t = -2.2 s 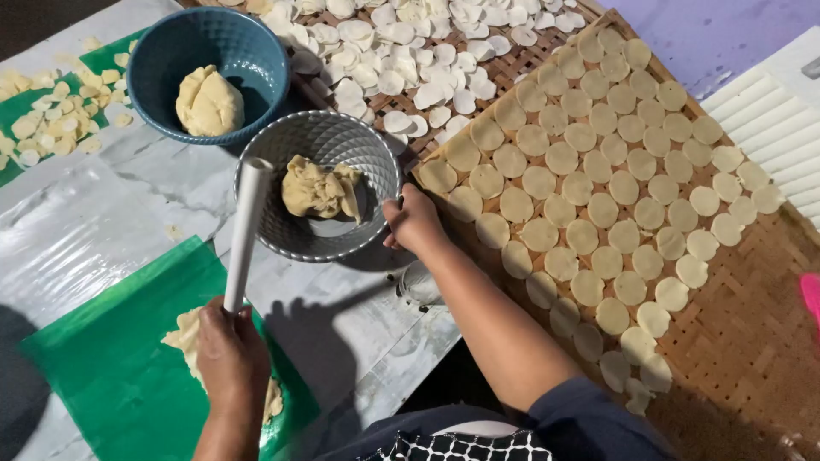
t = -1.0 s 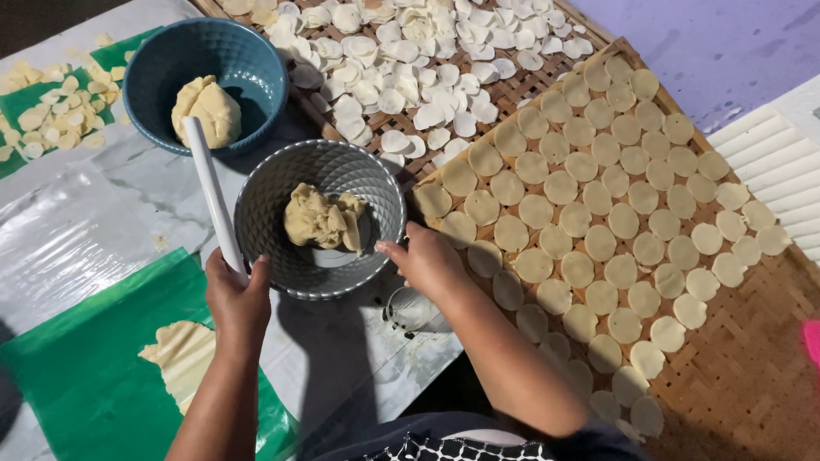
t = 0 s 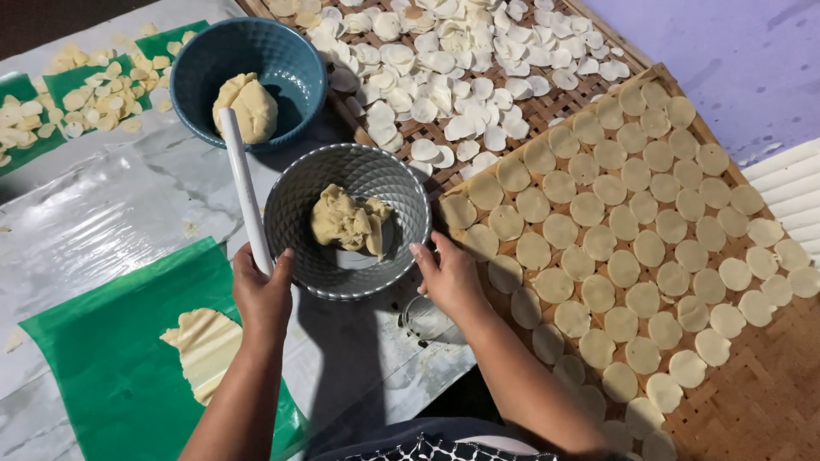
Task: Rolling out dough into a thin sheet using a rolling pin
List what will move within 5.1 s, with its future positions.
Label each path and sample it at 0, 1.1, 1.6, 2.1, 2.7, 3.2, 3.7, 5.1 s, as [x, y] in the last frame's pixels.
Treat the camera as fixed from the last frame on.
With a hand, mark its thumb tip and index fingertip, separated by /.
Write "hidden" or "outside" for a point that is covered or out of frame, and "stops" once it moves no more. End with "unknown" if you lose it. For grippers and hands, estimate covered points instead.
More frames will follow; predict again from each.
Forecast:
white rolling pin: [247, 199] [229, 387] [208, 389] [206, 378] [194, 373] [199, 385] [198, 325] [172, 311]
flattened dough sheet: [210, 356] [210, 356] [205, 378] [202, 380] [199, 375] [196, 387] [223, 368] [201, 371]
left hand: [290, 250]/[262, 243] [185, 422]/[173, 400] [164, 398]/[127, 367] [161, 405]/[138, 375] [150, 395]/[118, 363] [145, 416]/[133, 389] [140, 319]/[121, 290] [125, 320]/[107, 291]
right hand: [416, 248]/[431, 238] [287, 356]/[249, 348] [232, 366]/[237, 311] [250, 371]/[246, 327] [228, 362]/[241, 307] [261, 371]/[236, 348] [215, 294]/[235, 249] [199, 306]/[196, 262]

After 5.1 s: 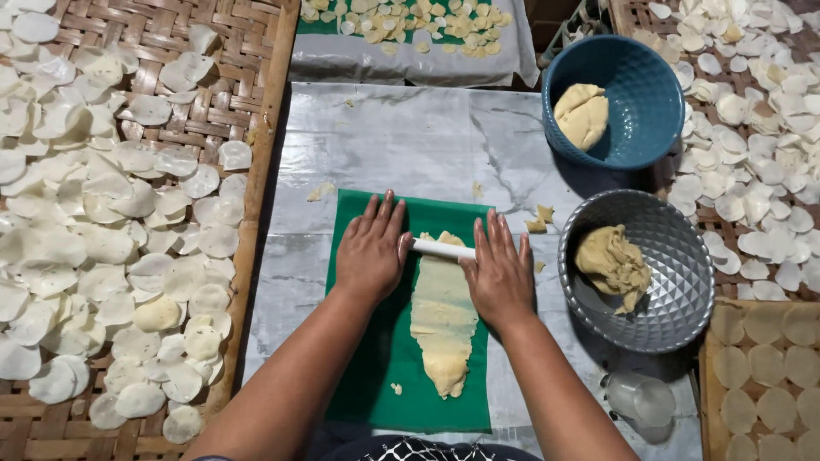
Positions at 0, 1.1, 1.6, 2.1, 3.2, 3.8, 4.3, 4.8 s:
white rolling pin: [441, 248] [436, 259] [433, 233] [431, 275] [430, 352] [460, 315] [443, 314] [434, 318]
green plastic sheet: [410, 310] [410, 310] [410, 310] [410, 310] [410, 310] [393, 286] [390, 314] [390, 314]
flattened dough sheet: [445, 312] [444, 300] [445, 308] [442, 310] [444, 306] [427, 262] [430, 266] [432, 277]
left hand: [409, 235]/[401, 202] [401, 265]/[396, 223] [414, 198]/[389, 159] [399, 223]/[379, 188] [391, 278]/[389, 244] [350, 179]/[342, 184] [418, 276]/[400, 238] [409, 279]/[398, 240]
right hand: [462, 257]/[478, 219] [454, 293]/[483, 249] [452, 217]/[492, 177] [471, 237]/[492, 209] [474, 368]/[463, 347] [515, 364]/[507, 333] [462, 315]/[478, 275] [458, 309]/[480, 270]

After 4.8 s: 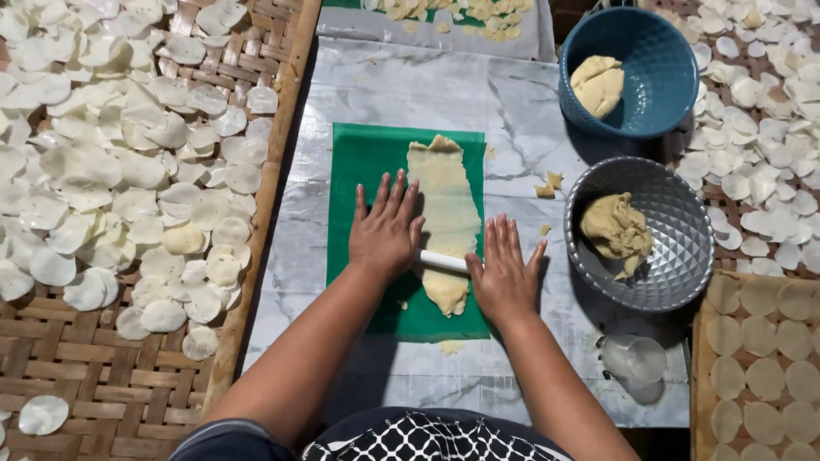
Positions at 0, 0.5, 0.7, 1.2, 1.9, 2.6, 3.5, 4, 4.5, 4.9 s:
white rolling pin: [443, 261] [445, 275] [444, 289] [439, 280] [440, 288] [440, 308] [442, 294] [442, 317] [443, 285] [442, 294]
left hand: [424, 220]/[415, 184] [422, 248]/[410, 209] [417, 264]/[409, 225] [410, 250]/[396, 208] [414, 261]/[397, 220] [412, 300]/[403, 255] [407, 241]/[394, 202] [401, 312]/[396, 277] [412, 251]/[398, 209] [416, 264]/[398, 223]
right hand: [467, 255]/[490, 222] [475, 294]/[471, 271] [485, 306]/[475, 279] [462, 279]/[481, 239] [482, 304]/[470, 279] [467, 324]/[476, 288] [480, 269]/[491, 240] [492, 334]/[481, 308] [475, 292]/[483, 263] [472, 281]/[485, 245]

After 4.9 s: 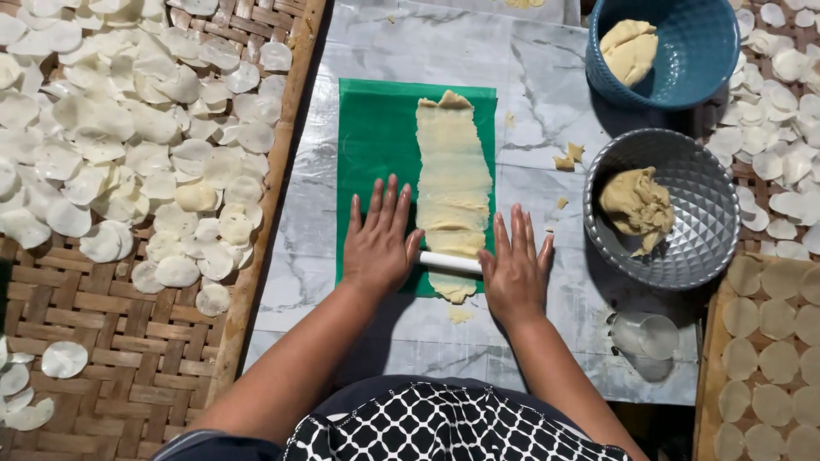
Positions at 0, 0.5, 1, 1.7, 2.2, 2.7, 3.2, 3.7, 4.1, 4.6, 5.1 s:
white rolling pin: [448, 261] [448, 234] [451, 244] [450, 246] [446, 232] [446, 252] [450, 257] [447, 269] [454, 238] [457, 229] [470, 211]
flattened dough sheet: [454, 195] [451, 196] [451, 201] [452, 199] [452, 200] [456, 211] [456, 204] [457, 210] [450, 214] stops
left hand: [424, 230]/[407, 188] [421, 215]/[408, 173] [418, 242]/[424, 229] [420, 230]/[417, 203] [422, 201]/[406, 161] [421, 237]/[409, 193] [407, 301]/[366, 217] [404, 307]/[368, 225] stops
right hand: [480, 249]/[495, 214] [493, 266]/[498, 243] [489, 262]/[482, 244] [487, 263]/[481, 236] [467, 227]/[499, 189] [463, 267]/[486, 227] [443, 233]/[462, 194] [433, 285]/[438, 246] [446, 214]/[472, 178] [475, 184]/[510, 160] [448, 169]/[485, 141]

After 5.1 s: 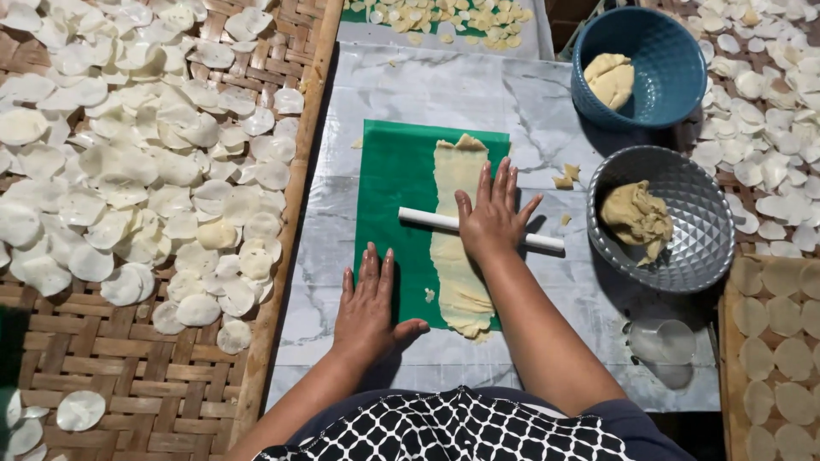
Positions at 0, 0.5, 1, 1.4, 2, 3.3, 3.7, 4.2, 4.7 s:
white rolling pin: [480, 229] [486, 223] [495, 223] [500, 209] [503, 201] [483, 205] [483, 214] [483, 219] [478, 253]
flattened dough sheet: [463, 236] [465, 237] [467, 238] [467, 238] [467, 239] [478, 242] stops
right hand: [457, 192]/[488, 165] [467, 175]/[502, 154] [471, 191]/[503, 167] [458, 213]/[492, 181] [464, 208]/[494, 175] [513, 216]/[535, 184] [527, 192]/[535, 178] [517, 239]/[515, 212] [513, 248]/[528, 220]

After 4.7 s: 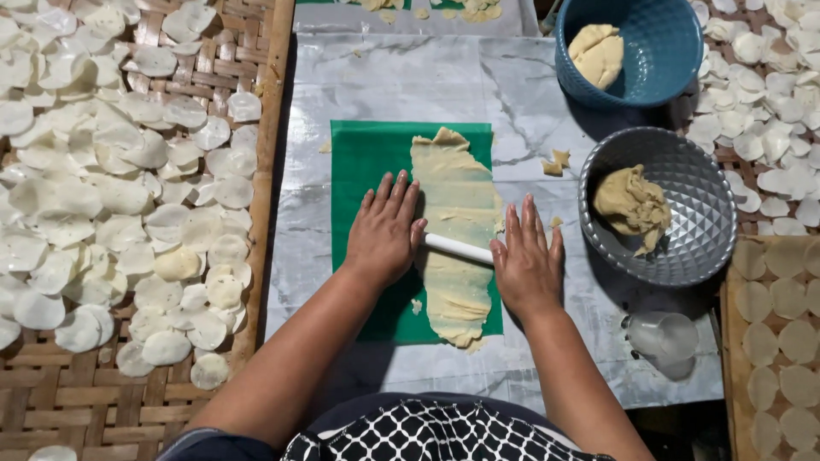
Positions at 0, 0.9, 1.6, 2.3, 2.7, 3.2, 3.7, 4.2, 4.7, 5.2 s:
white rolling pin: [457, 248] [453, 302] [455, 309] [451, 337] [467, 357] [372, 247] [385, 250] [456, 326] [460, 290] [460, 299]
left hand: [423, 221]/[414, 184] [413, 295]/[406, 252] [411, 314]/[422, 296] [420, 338]/[417, 293] [398, 361]/[408, 343] [362, 327]/[358, 307] [368, 328]/[364, 310] [397, 331]/[407, 313] [419, 283]/[414, 244] [422, 302]/[416, 260]
right hand: [494, 239]/[509, 207] [483, 310]/[501, 270] [493, 319]/[481, 296] [484, 336]/[492, 296] [531, 356]/[528, 339] [452, 358]/[457, 348] [491, 313]/[492, 317] [511, 318]/[518, 285] [506, 269]/[518, 240] [503, 289]/[518, 255]

